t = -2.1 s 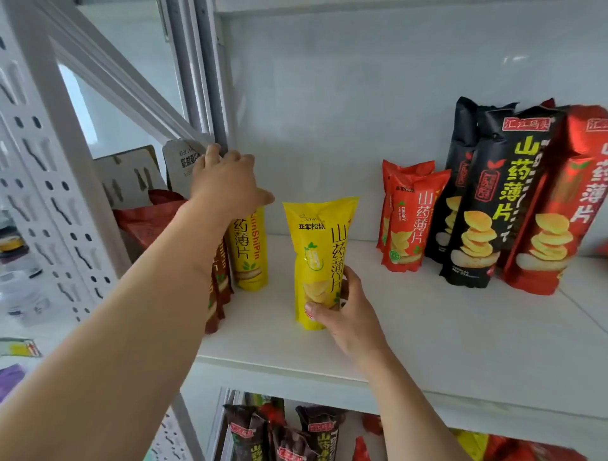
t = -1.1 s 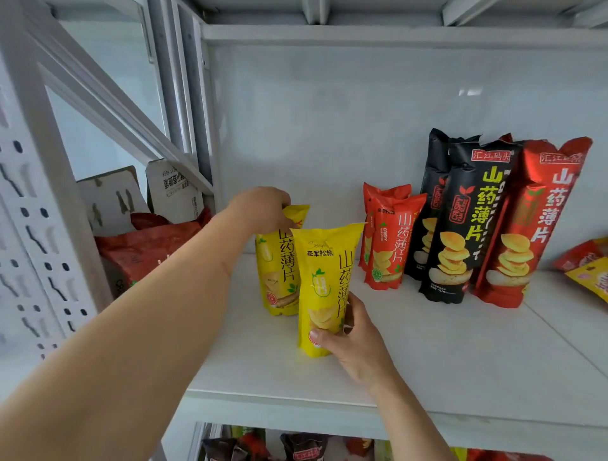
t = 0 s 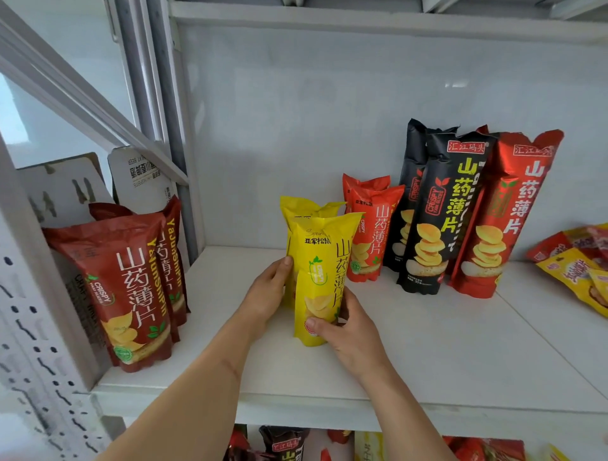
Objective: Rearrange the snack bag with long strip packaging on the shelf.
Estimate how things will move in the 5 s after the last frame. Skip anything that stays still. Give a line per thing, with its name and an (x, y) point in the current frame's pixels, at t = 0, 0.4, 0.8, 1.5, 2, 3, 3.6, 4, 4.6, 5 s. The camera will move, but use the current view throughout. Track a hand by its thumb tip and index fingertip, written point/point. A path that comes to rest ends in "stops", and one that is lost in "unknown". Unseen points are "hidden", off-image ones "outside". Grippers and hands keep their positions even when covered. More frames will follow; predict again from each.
yellow yam chip bag: (320, 277) (329, 269) (328, 253) (317, 227) (320, 221) (317, 226) stops
yellow yam chip bag: (290, 249) (298, 240) (301, 224) (309, 180) (313, 177) (309, 182) stops
dark red yam chip bag: (123, 290) (123, 290) (123, 290) (123, 290) (123, 290) (123, 290) (123, 290) (127, 263) (214, 289) (225, 290)
dark red yam chip bag: (171, 261) (171, 261) (171, 261) (171, 261) (171, 261) (171, 261) (171, 261) (171, 261) (136, 252) (151, 257)
left hand: (290, 257)/(301, 261) (291, 245)/(294, 237) (302, 233)/(313, 236) (299, 210)/(318, 218) (298, 222)/(306, 236) (235, 309)/(226, 320) (138, 315)/(140, 317) (129, 291)/(128, 298) (156, 261)/(123, 228) (161, 253)/(128, 251)
right hand: (307, 323)/(324, 286) (310, 313)/(327, 278) (308, 292)/(326, 261) (302, 261)/(321, 242) (303, 259)/(328, 244) (277, 315)/(272, 302) (134, 349)/(186, 299) (106, 341)/(151, 301) (208, 331)/(227, 303) (217, 328)/(241, 300)

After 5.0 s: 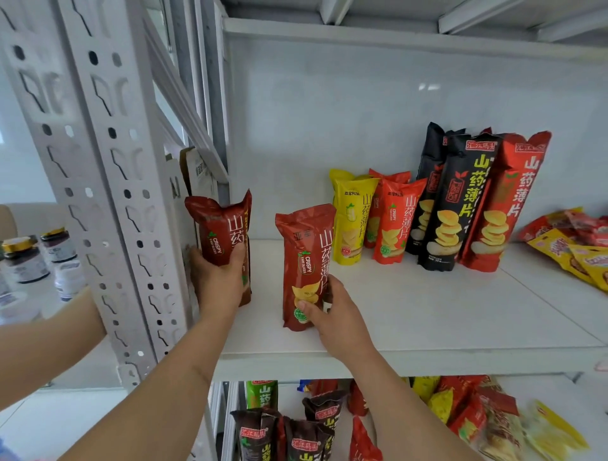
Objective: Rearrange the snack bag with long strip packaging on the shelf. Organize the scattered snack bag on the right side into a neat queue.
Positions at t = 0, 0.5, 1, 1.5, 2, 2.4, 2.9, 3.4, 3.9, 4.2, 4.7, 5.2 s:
dark red yam chip bag: (306, 267) (329, 265) (343, 260) (337, 246) (319, 226) (316, 219) (313, 216) (313, 212) (314, 217) (314, 217) hidden hidden
dark red yam chip bag: (224, 245) (280, 245) (312, 233) (314, 198) (302, 181) (300, 177) (300, 175) (302, 172) (306, 175) (306, 175) hidden hidden
left hand: (243, 239)/(200, 241) (290, 250)/(276, 242) (313, 243)/(310, 238) (345, 256)/(307, 224) (322, 231)/(290, 214) (316, 224)/(294, 210) (311, 221)/(295, 211) (310, 222)/(292, 218) (365, 266)/(351, 268) (451, 274)/(432, 276) (553, 277)/(530, 278) (571, 256)/(542, 256)
right hand: (298, 300)/(313, 276) (321, 297)/(337, 274) (333, 292)/(353, 269) (327, 276)/(338, 255) (307, 252)/(321, 248) (303, 249)/(324, 239) (302, 252)/(324, 238) (308, 251)/(322, 242) (386, 290)/(391, 288) (488, 288)/(486, 289) (607, 280)/(600, 278) outside

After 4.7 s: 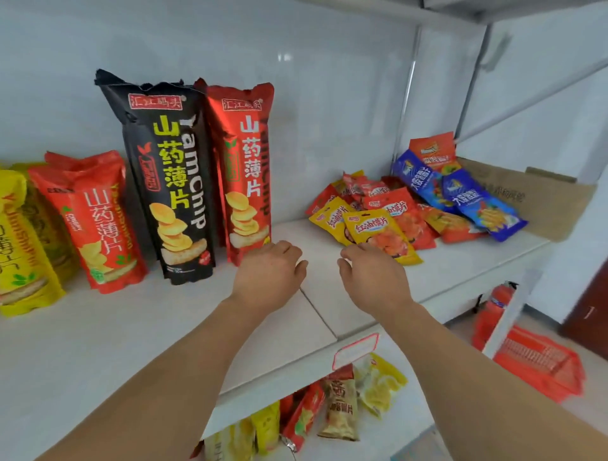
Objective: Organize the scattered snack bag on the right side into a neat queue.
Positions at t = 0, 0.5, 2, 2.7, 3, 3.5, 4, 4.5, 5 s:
pair of flat yellow snack packets: (366, 231) (366, 231) (339, 229) (336, 225) (333, 219) (322, 216) (297, 230) (281, 242) (281, 242)
pair of flat red snack packets: (401, 217) (401, 217) (401, 217) (401, 217) (401, 217) (401, 217) (401, 217) (401, 217) (400, 231)
left hand: (300, 262)/(287, 266) (339, 226)/(323, 230) (327, 213)/(331, 209) (325, 206)/(326, 205) (326, 199)/(326, 197) (319, 191)/(302, 188) (307, 210)/(302, 216) (349, 208)/(344, 215) (393, 206)/(365, 206)
right hand: (343, 255)/(344, 252) (383, 227)/(387, 223) (364, 196)/(358, 198) (362, 200)/(359, 196) (361, 202)/(356, 206) (345, 204)/(343, 212) (314, 219)/(316, 228) (384, 192)/(382, 193) (420, 196)/(422, 199)

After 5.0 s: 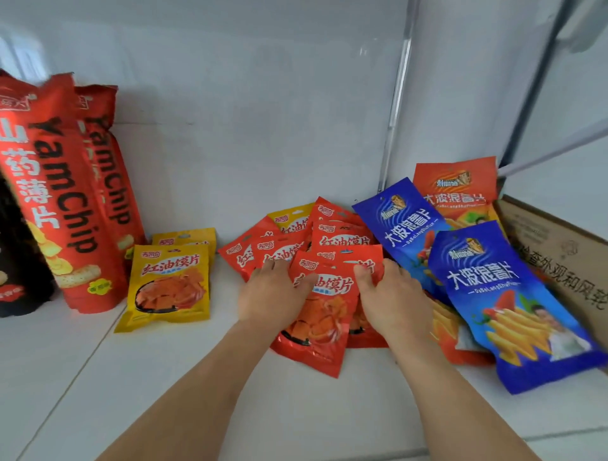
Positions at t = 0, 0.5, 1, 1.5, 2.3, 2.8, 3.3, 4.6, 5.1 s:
pair of flat red snack packets: (321, 309) (309, 313) (295, 305) (268, 287) (257, 280) (244, 269) (238, 228) (198, 221) (203, 217)
flat red snack packet: (340, 238) (340, 238) (340, 238) (340, 238) (330, 271) (327, 268) (273, 294) (241, 287) (223, 281)
flat red snack packet: (334, 214) (334, 214) (334, 214) (334, 214) (334, 214) (334, 214) (334, 214) (330, 250) (271, 296)
left hand: (314, 268)/(286, 257) (315, 278)/(269, 263) (290, 263)/(273, 268) (254, 252)/(254, 248) (230, 242)/(233, 242) (209, 236)/(215, 235) (232, 238)/(227, 239) (192, 236)/(189, 237) (192, 234)/(194, 239)
right hand: (361, 261)/(382, 263) (353, 239)/(343, 267) (327, 238)/(325, 242) (352, 244)/(365, 240) (320, 261)/(362, 242) (327, 250)/(345, 231) (267, 270)/(295, 246) (352, 244)/(346, 250) (287, 270)/(291, 280)

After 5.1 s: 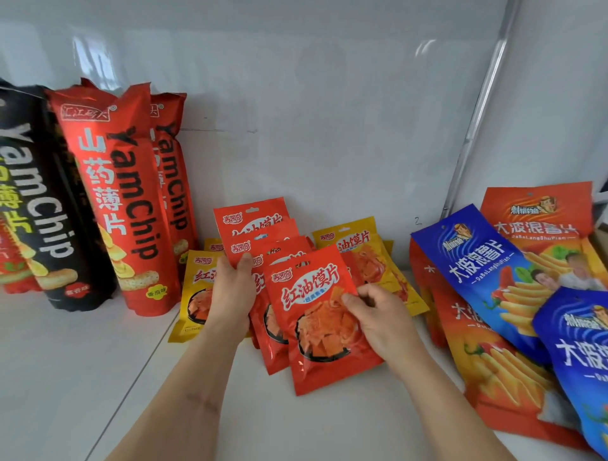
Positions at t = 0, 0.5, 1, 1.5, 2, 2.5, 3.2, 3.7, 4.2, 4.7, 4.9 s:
pair of flat red snack packets: (257, 228) (246, 226) (226, 230) (237, 230) (295, 239) (293, 246) (290, 248) stops
flat red snack packet: (271, 295) (260, 256) (234, 257) (243, 256) (295, 262) (296, 267) (298, 269) (293, 269) (288, 269) stops
flat red snack packet: (321, 318) (293, 315) (250, 320) (251, 325) (299, 313) (292, 314) (290, 318) (293, 340) stops
pair of flat red snack packets: (336, 304) (336, 304) (341, 296) (365, 302) (392, 298) (385, 304) (385, 304) (385, 304) (409, 316) (409, 310) (408, 304)
left hand: (246, 246)/(246, 251) (266, 252)/(238, 250) (233, 262)/(214, 250) (242, 263)/(227, 251) (299, 268)/(285, 256) (294, 271)/(276, 251) (287, 265)/(269, 243) (318, 252)/(306, 232) (380, 273)/(360, 254) (379, 269)/(365, 279) (369, 261)/(364, 271)
right hand: (341, 293)/(345, 304) (311, 290)/(316, 301) (292, 276)/(293, 267) (318, 287)/(336, 273) (352, 269)/(359, 265) (307, 297)/(331, 301) (301, 306)/(324, 291) (390, 309)/(397, 301) (419, 315)/(424, 306) (405, 315)/(430, 296) (405, 311)/(433, 290)

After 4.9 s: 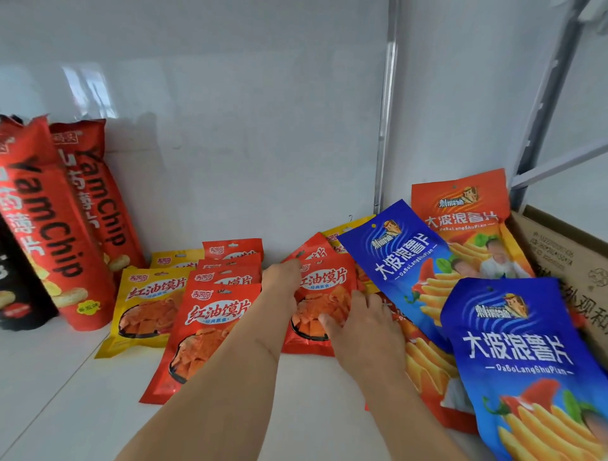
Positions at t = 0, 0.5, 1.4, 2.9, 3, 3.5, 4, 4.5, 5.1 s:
pair of flat red snack packets: (320, 299) (312, 289) (276, 303) (157, 341) (172, 367) (157, 367) (181, 385) stops
left hand: (301, 261)/(301, 271) (291, 249)/(297, 258) (271, 261)/(280, 266) (136, 257)/(149, 266) (121, 267)/(131, 269) (145, 296)/(156, 296) (201, 319)/(201, 319) (350, 349)/(341, 346) (390, 276)/(391, 285)
right hand: (321, 306)/(354, 284) (330, 297)/(357, 281) (299, 308)/(324, 282) (215, 343)/(220, 342) (218, 365)/(222, 369) (216, 361)/(230, 382) (245, 358)/(272, 356) (461, 354)/(483, 339) (506, 374)/outside

